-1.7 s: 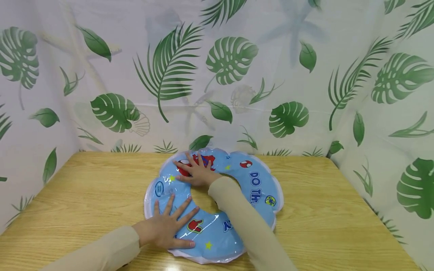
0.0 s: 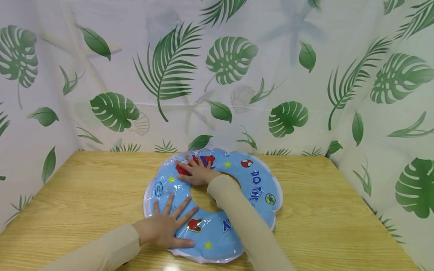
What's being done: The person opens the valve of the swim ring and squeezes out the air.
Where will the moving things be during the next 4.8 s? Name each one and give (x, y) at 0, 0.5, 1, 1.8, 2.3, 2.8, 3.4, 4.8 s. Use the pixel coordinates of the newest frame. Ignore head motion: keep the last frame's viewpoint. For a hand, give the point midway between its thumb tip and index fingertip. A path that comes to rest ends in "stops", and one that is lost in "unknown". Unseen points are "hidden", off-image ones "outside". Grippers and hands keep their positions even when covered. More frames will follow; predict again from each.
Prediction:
right hand: (187, 166) (211, 157) (224, 158) unknown

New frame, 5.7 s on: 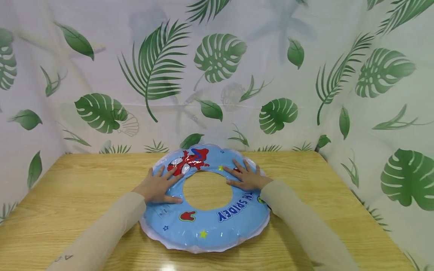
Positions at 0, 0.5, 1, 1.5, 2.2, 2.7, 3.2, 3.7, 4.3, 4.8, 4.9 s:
blue Spider-Man swim ring: (205, 199) (207, 203) stops
left hand: (192, 183) (197, 186) (236, 217) (244, 242) (244, 244) (244, 244) (243, 244) (234, 240) unknown

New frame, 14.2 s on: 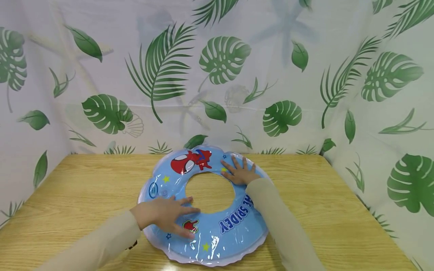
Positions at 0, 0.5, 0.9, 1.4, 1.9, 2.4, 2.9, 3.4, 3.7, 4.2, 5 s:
left hand: (207, 213) (199, 178) (197, 181) unknown

